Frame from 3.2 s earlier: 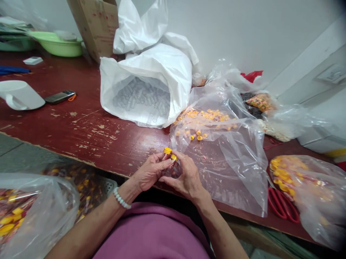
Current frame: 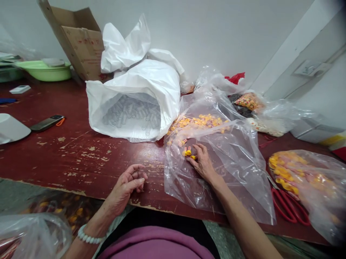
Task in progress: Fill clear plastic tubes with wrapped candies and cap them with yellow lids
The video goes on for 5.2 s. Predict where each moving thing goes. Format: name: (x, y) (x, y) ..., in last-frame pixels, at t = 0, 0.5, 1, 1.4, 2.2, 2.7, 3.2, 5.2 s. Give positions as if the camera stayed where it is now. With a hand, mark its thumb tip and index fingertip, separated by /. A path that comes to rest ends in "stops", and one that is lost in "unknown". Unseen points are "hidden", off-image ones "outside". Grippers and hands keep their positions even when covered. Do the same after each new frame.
wrapped candy with yellow lid: (188, 152) (196, 157) (165, 182) (150, 183) (146, 133) (145, 147) (151, 182) hidden
wrapped candy with yellow lid: hidden hidden (188, 155) (188, 155) (190, 155) (191, 155) (167, 178) hidden
left hand: (145, 179)/(144, 168) (161, 187)/(163, 177) (162, 177)/(170, 187) (155, 175)/(157, 186) (143, 133)/(150, 130) (153, 149)/(154, 142) (167, 188)/(168, 187) unknown
right hand: (190, 157)/(191, 147) (198, 153)/(194, 151) (178, 171)/(169, 167) (188, 166)/(183, 163) (190, 155)/(185, 152) (197, 153)/(195, 148) (176, 169)/(171, 163) (201, 165)/(201, 167)

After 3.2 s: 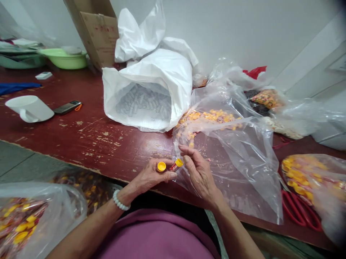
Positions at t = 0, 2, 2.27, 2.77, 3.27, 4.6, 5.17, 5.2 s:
right hand: (186, 157)/(181, 151) (209, 158)/(209, 161) (238, 161)/(236, 162) outside (232, 158)/(229, 154) (196, 143)/(194, 142) (187, 143)/(187, 137) (185, 144)/(184, 137)

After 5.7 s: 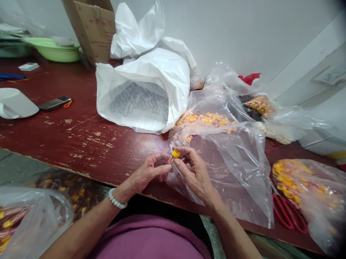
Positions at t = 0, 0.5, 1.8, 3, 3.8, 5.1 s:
wrapped candy with yellow lid: (174, 155) (171, 161) (175, 172) (183, 172) (183, 175) (192, 178)
clear plastic tube: (163, 162) (167, 165) hidden (174, 175) (173, 177) hidden
right hand: (176, 160)/(176, 151) (168, 177)/(173, 162) (178, 175)/(177, 172) (189, 178)/(191, 164) (190, 180)/(186, 169) (188, 182)/(189, 172)

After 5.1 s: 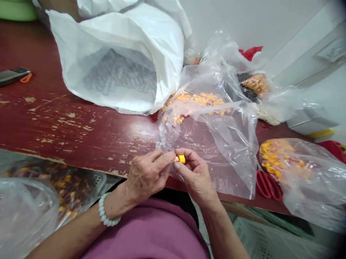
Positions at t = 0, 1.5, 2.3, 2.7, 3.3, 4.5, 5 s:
wrapped candy with yellow lid: (180, 159) (185, 139) (182, 149) (179, 155) (174, 157) (146, 164) (162, 164)
wrapped candy with yellow lid: hidden hidden hidden hidden hidden (183, 135) (164, 149)
clear plastic tube: hidden (174, 139) (175, 150) (173, 157) (167, 159) hidden hidden
left hand: (168, 163)/(176, 157) (187, 143)/(182, 143) (184, 156)/(179, 150) (182, 159)/(178, 157) (177, 163)/(176, 155) (155, 153)/(150, 159) (169, 170)/(171, 164)
right hand: (174, 163)/(176, 153) (191, 146)/(185, 143) (187, 152)/(185, 145) (185, 156)/(183, 149) (192, 129)/(186, 125) (187, 134)/(188, 130) (170, 148)/(168, 140)

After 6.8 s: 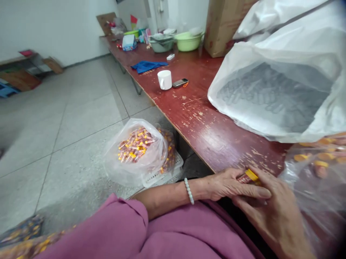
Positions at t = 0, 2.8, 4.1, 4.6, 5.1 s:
left hand: (278, 199)/(270, 191) (311, 113)/(311, 109) (268, 151)/(276, 143) (268, 146)/(272, 139) (268, 149)/(276, 139)
right hand: (230, 189)/(242, 166) (275, 189)/(270, 178) outside unknown

